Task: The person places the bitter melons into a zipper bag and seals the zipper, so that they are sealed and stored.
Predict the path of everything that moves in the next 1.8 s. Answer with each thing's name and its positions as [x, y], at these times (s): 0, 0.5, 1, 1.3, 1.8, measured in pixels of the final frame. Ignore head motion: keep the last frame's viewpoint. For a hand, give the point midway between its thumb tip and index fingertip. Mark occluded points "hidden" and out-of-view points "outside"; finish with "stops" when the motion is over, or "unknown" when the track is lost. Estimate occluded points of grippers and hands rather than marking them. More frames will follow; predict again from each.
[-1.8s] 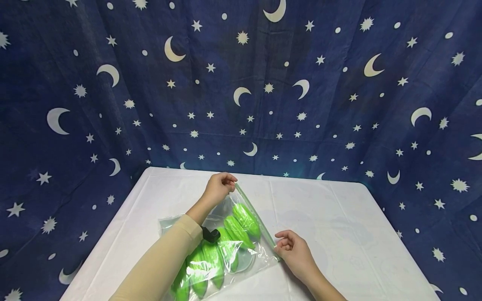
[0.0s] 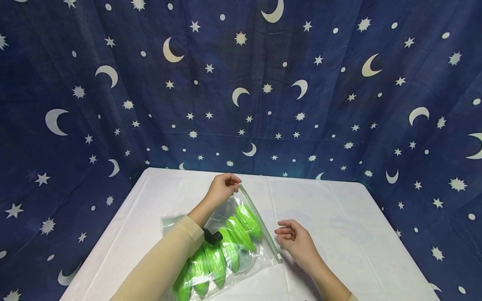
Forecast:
clear zipper bag of green bitter melons: [221, 246] [227, 248] [229, 250] stops
left hand: [240, 186] [246, 189] [251, 192] [254, 194] [254, 195]
right hand: [279, 233] [275, 221] [272, 215] stops

